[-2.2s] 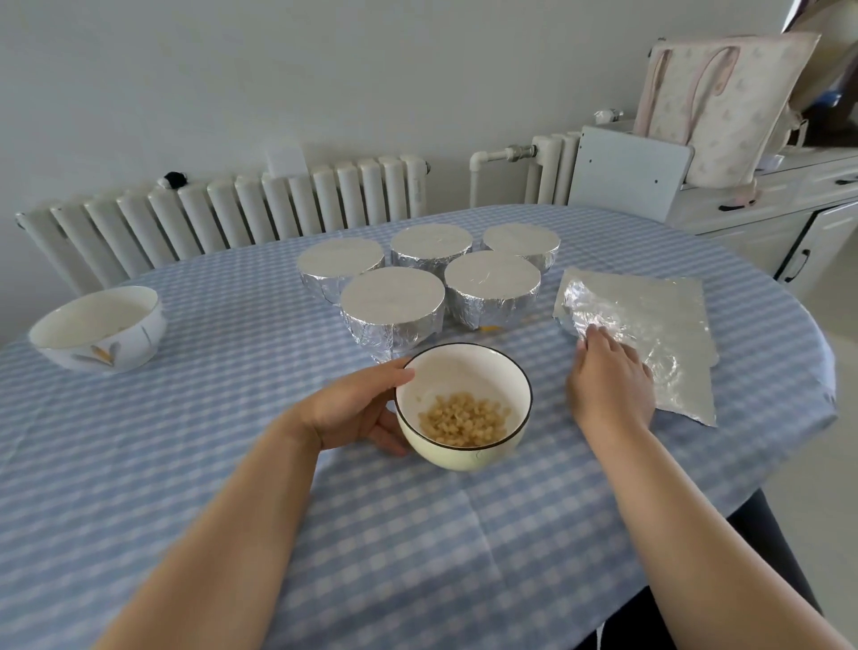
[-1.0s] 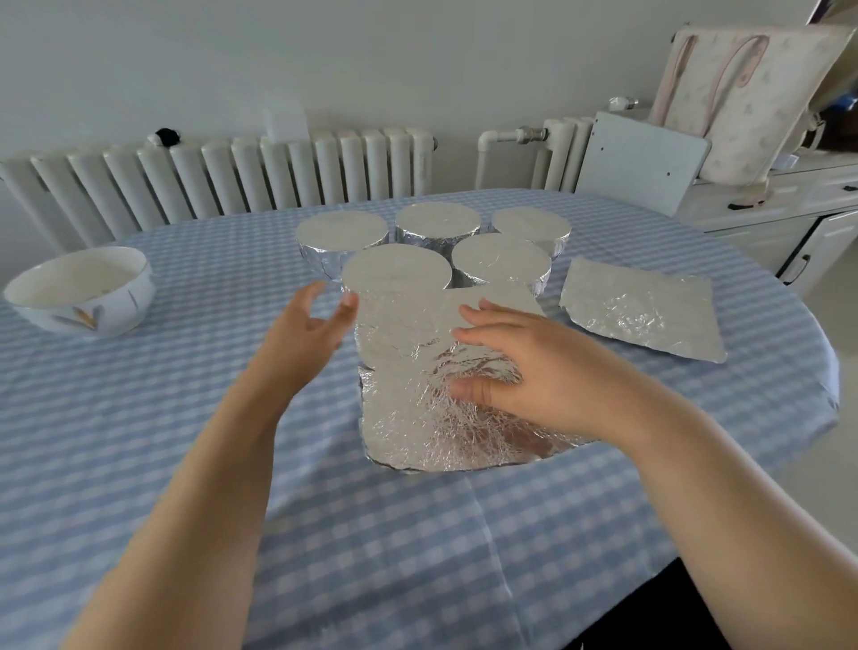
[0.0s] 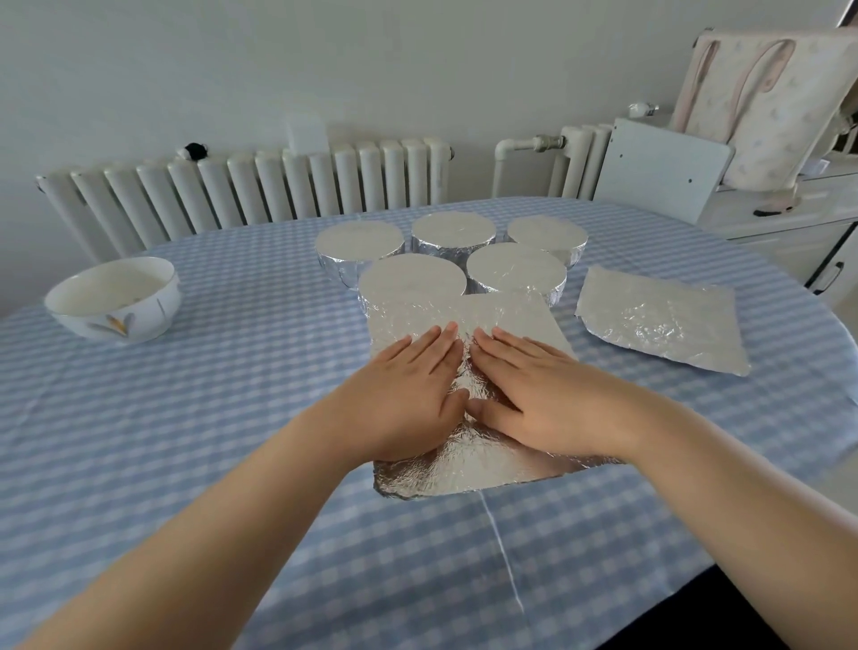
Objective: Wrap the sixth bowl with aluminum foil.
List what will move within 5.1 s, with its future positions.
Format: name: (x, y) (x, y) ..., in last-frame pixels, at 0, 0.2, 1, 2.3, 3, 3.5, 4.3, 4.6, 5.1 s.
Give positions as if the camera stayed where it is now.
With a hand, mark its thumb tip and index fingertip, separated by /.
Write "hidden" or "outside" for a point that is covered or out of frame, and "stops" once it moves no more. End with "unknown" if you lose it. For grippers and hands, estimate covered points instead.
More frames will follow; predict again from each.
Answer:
left hand: (464, 383)/(462, 329) (465, 388)/(463, 330) (495, 441)/(470, 329) (492, 472)/(475, 344) (488, 464)/(455, 335) (478, 461)/(432, 333) (483, 409)/(453, 328) (522, 396)/(517, 335) (555, 419)/(517, 336)
right hand: (460, 404)/(466, 339) (457, 404)/(454, 312) (480, 475)/(453, 331) (490, 436)/(463, 310) (519, 363)/(479, 317) (504, 472)/(552, 310) (501, 465)/(546, 328) (507, 469)/(546, 332) (527, 447)/(528, 351)

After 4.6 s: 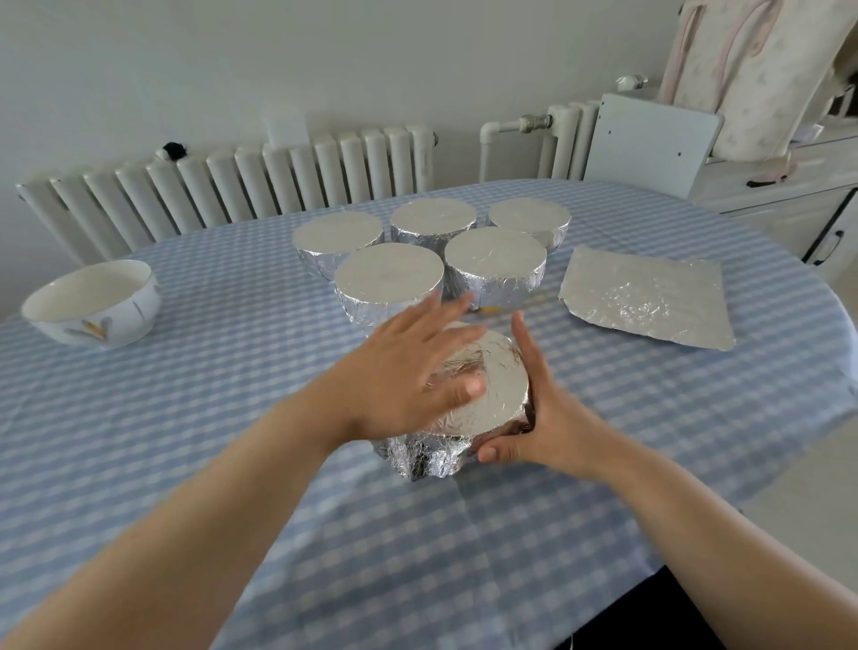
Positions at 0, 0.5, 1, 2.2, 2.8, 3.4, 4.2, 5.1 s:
left hand: (484, 382)/(488, 320) (522, 403)/(490, 321) (522, 399)/(491, 321) (525, 397)/(490, 321) (526, 393)/(491, 318) (529, 394)/(490, 316) (527, 390)/(485, 317) (529, 382)/(477, 314)
right hand: (480, 456)/(519, 316) (504, 433)/(504, 336) (495, 340)/(498, 335) (530, 345)/(515, 359) (526, 357)/(517, 357) (528, 353)/(525, 381) (523, 359)/(520, 367) (522, 351)/(512, 370)

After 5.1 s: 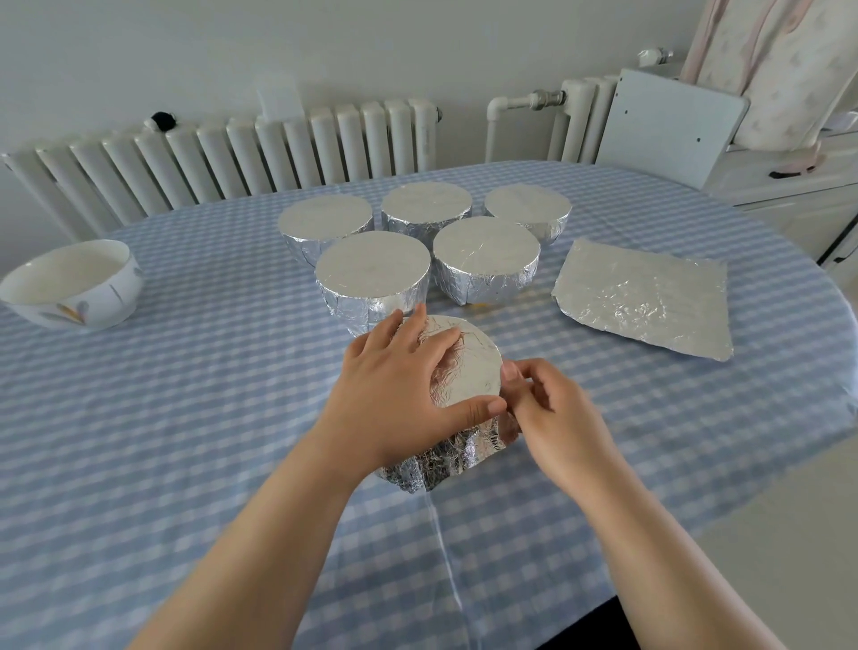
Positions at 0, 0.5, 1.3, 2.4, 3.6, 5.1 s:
cream bowl with black rim: (436, 397) (436, 397) (458, 388) stops
aluminum foil sheet: (438, 385) (437, 385) (459, 376) stops
left hand: (500, 402)/(458, 318) (457, 443)/(442, 329) (496, 431)/(458, 324) (495, 427)/(451, 315) (495, 425)/(455, 328) (488, 417)/(420, 313)
right hand: (501, 362)/(490, 381) (489, 369)/(489, 384) (504, 343)/(508, 362) (513, 353)/(506, 357) (555, 346)/(544, 345) (522, 360)/(514, 354)

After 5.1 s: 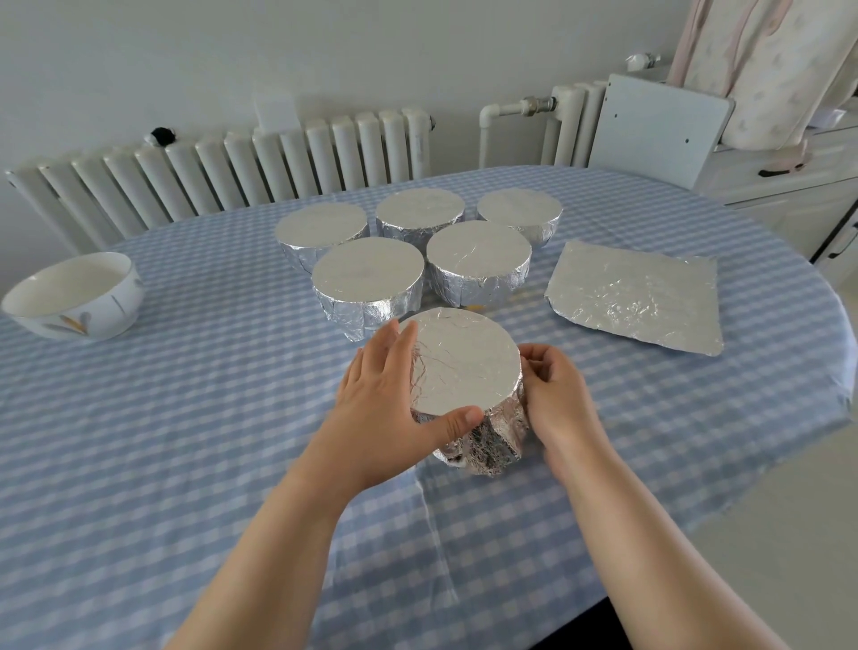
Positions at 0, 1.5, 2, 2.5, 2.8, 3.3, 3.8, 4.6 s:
left hand: (479, 413)/(413, 315) (489, 390)/(400, 308) (477, 389)/(406, 313) (485, 397)/(396, 327) (475, 416)/(404, 318) (474, 414)/(392, 325) stops
right hand: (515, 359)/(507, 353) (523, 354)/(519, 358) (529, 369)/(518, 358) (522, 344)/(514, 373) (527, 348)/(513, 376) (523, 352)/(503, 362) (514, 362)/(506, 351) (506, 377)/(500, 347)

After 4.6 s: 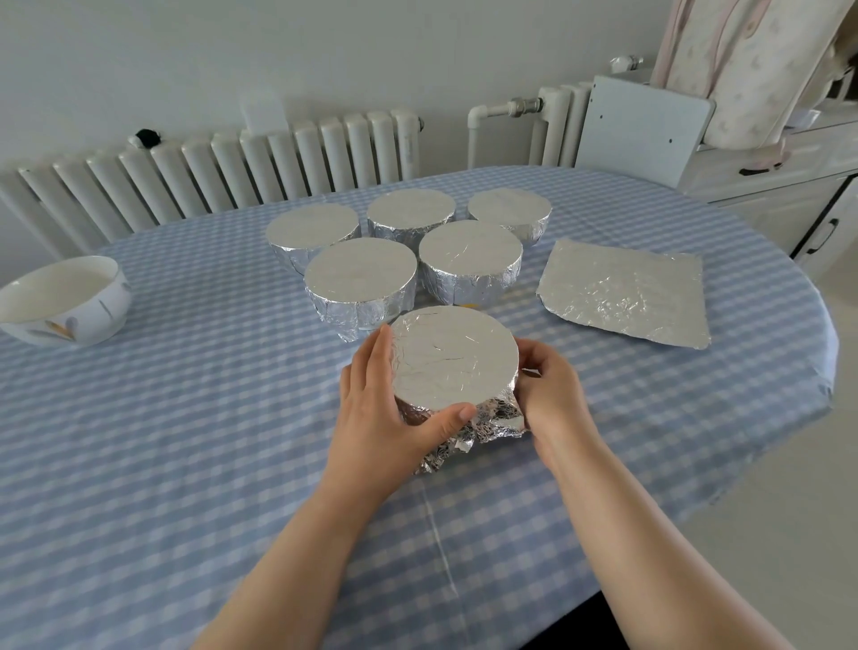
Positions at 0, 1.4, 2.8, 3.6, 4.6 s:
cream bowl with black rim: (450, 382) (455, 381) (442, 374) (432, 376) (455, 377)
left hand: (477, 410)/(387, 323) (488, 372)/(462, 310) (448, 346)/(424, 307) (424, 345)/(410, 312) (490, 356)/(451, 312)
right hand: (501, 374)/(494, 344) (523, 347)/(516, 370) (493, 326)/(497, 334) (466, 349)/(478, 338) (515, 340)/(513, 363)

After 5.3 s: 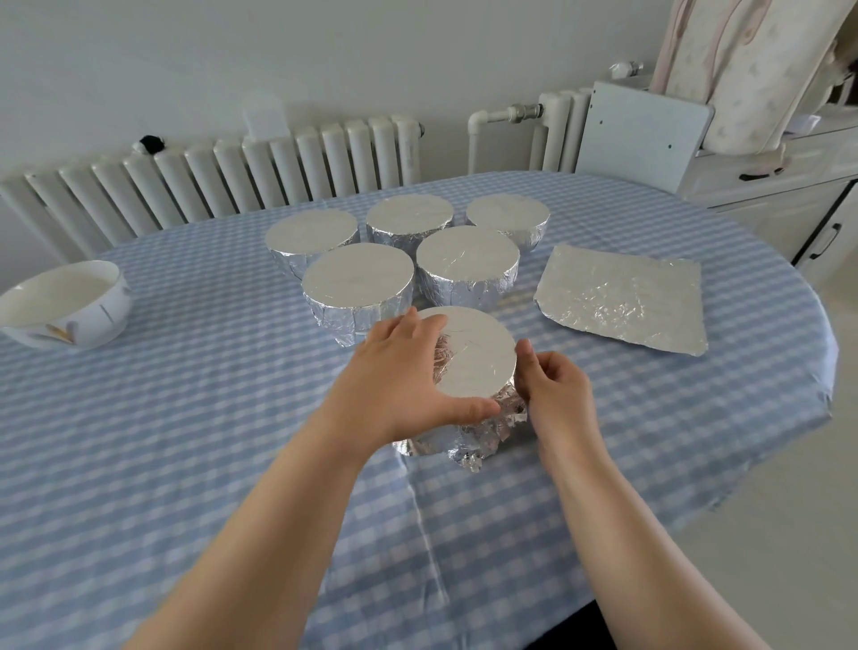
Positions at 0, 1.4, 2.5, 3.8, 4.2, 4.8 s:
left hand: (498, 409)/(447, 311) (477, 390)/(417, 311) (495, 399)/(431, 304) (480, 402)/(418, 314) (482, 409)/(411, 320) (487, 408)/(396, 316)
right hand: (520, 336)/(519, 371) (484, 368)/(494, 347) (503, 357)/(501, 352) (516, 336)/(508, 354) (514, 346)/(509, 358) (517, 351)/(511, 356)

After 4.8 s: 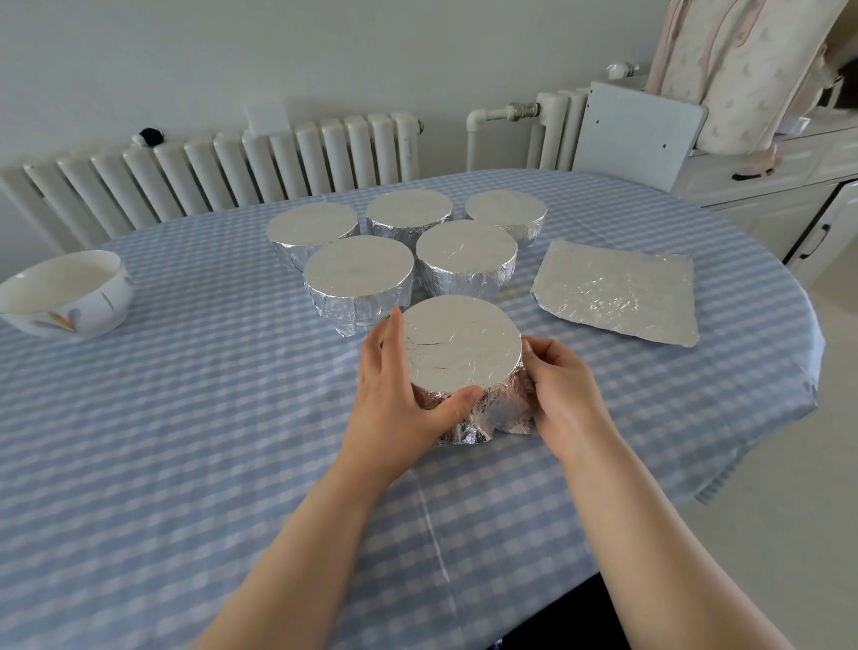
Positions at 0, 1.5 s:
left hand: (486, 391)/(398, 303) (489, 387)/(392, 323)

